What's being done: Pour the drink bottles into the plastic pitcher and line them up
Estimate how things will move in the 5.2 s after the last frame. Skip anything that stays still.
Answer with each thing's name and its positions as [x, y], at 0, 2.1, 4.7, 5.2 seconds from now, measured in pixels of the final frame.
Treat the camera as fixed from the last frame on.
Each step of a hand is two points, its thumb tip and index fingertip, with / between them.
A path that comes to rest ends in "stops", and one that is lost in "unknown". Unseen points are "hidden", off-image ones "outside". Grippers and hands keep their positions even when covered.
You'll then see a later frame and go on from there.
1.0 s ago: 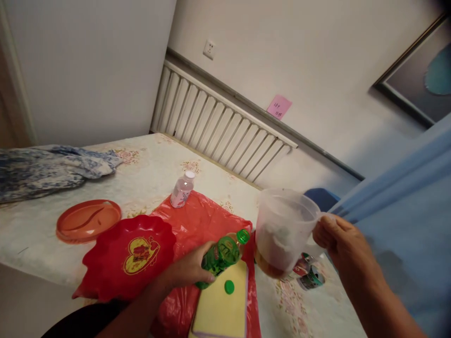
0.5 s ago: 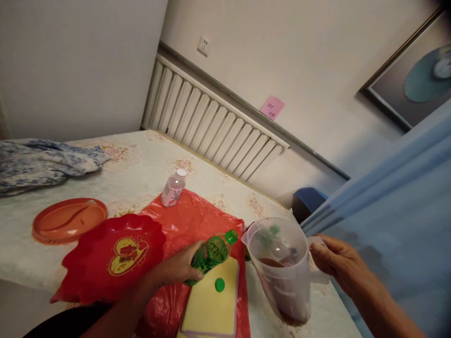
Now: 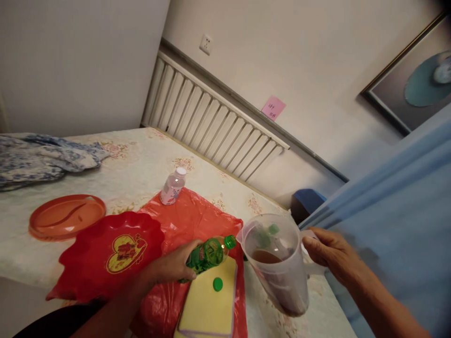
translucent plastic pitcher: [277, 263] [274, 255] stops
right hand: [302, 236]/[308, 253] [285, 225]/[302, 238] [284, 223]/[295, 235] [284, 223]/[294, 235]

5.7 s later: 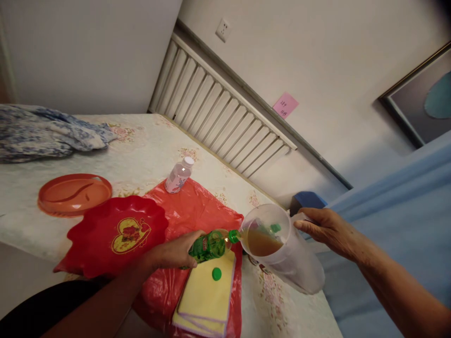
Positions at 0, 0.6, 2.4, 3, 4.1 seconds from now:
translucent plastic pitcher: [282, 250] [282, 250] [226, 204] [200, 219] [201, 217]
green tea bottle: [209, 247] [208, 247] hidden [215, 269] [213, 267]
green bottle cap: [216, 274] [216, 274] hidden hidden [256, 249]
right hand: [294, 221]/[300, 233] [293, 222]/[298, 233] [259, 200]/[260, 211] [234, 216]/[229, 225] [255, 254]/[252, 243]

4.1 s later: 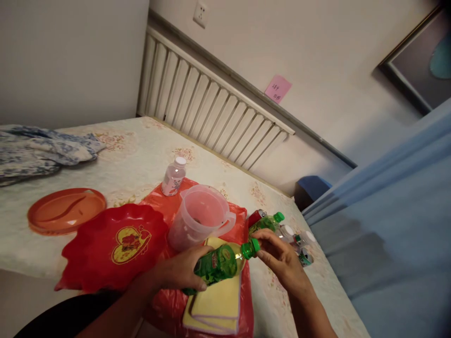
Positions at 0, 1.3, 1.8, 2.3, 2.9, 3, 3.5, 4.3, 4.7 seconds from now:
green tea bottle: [216, 266] [219, 265] [220, 264] [229, 264] [270, 283] [277, 285] [302, 290] [312, 292] [308, 291]
green bottle cap: [254, 246] [256, 243] [258, 241] [264, 241] [304, 253] [313, 256] [343, 264] [350, 256] [348, 261]
left hand: [203, 292]/[218, 259] [210, 289]/[222, 265] [212, 288]/[223, 265] [223, 289]/[233, 258] [274, 320]/[272, 271] [278, 327]/[274, 276] [291, 329]/[288, 283] [312, 329]/[300, 285] [311, 321]/[302, 288]
right hand: [255, 250]/[252, 239] [258, 239]/[256, 244] [256, 246]/[254, 234] [237, 284]/[237, 254] [271, 298]/[269, 273] [279, 299]/[277, 274] [324, 316]/[305, 277] [320, 325]/[307, 282] [306, 314]/[300, 287]

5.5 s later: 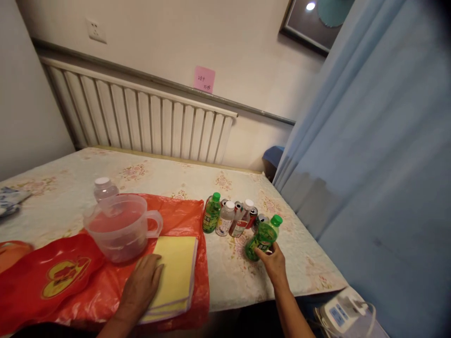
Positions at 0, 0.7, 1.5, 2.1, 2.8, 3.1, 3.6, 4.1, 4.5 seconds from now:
green tea bottle: [261, 239] [255, 224] stops
green bottle cap: [277, 221] [265, 208] stops
right hand: [256, 246]/[262, 243] [250, 231]/[256, 227] [248, 239]/[253, 231] stops

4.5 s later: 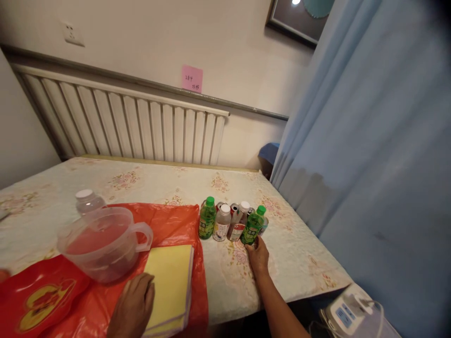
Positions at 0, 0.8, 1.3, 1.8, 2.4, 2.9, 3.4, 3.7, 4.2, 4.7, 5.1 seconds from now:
translucent plastic pitcher: [102, 245] [102, 245] [102, 245] [102, 245] [102, 245] [102, 245] [102, 245] [102, 245] [102, 245] [102, 245] [91, 249]
green tea bottle: [253, 226] [238, 234] stops
small clear bottle with floral label: [90, 205] [90, 205] [90, 205] [82, 222] [133, 190] [160, 252] [141, 279] [150, 284] [149, 295] [144, 293] [148, 292]
white bottle cap: [84, 193] [84, 193] [84, 193] [111, 186] [148, 176] [143, 204] [136, 247] [157, 233] hidden hidden hidden
left hand: [154, 284]/[154, 278] [151, 278]/[157, 279] [154, 277]/[159, 272] [160, 278]/[167, 271] [158, 279]/[163, 271] [154, 295]/[159, 248] [136, 304]/[155, 263] [129, 311]/[153, 272] outside/[151, 285] outside/[144, 288] outside/[146, 289]
right hand: [248, 244]/[254, 234] [226, 269]/[229, 264] [119, 200]/[117, 196] [86, 213]/[69, 209] [139, 181]/[133, 176] [169, 231]/[161, 230] [131, 256]/[143, 257] [153, 239]/[161, 231] [141, 292]/[148, 286] [128, 245]/[132, 245] [109, 230]/[121, 236]

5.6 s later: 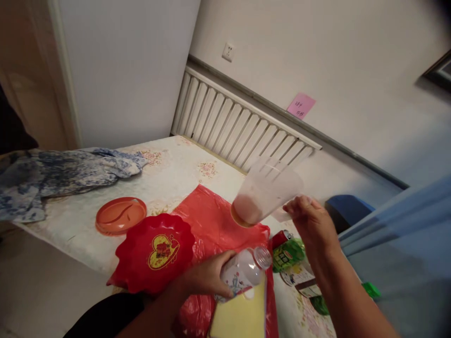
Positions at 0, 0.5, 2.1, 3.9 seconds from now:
translucent plastic pitcher: [262, 192] [312, 252] [316, 278] [316, 277]
small clear bottle with floral label: [242, 272] [236, 253] [237, 259] [238, 262]
left hand: [232, 301]/[242, 262] [228, 273]/[234, 244] [231, 276]/[235, 249] [232, 277]/[235, 252]
right hand: [298, 197]/[301, 208] [357, 232]/[366, 252] [325, 246]/[334, 260] [319, 246]/[333, 258]

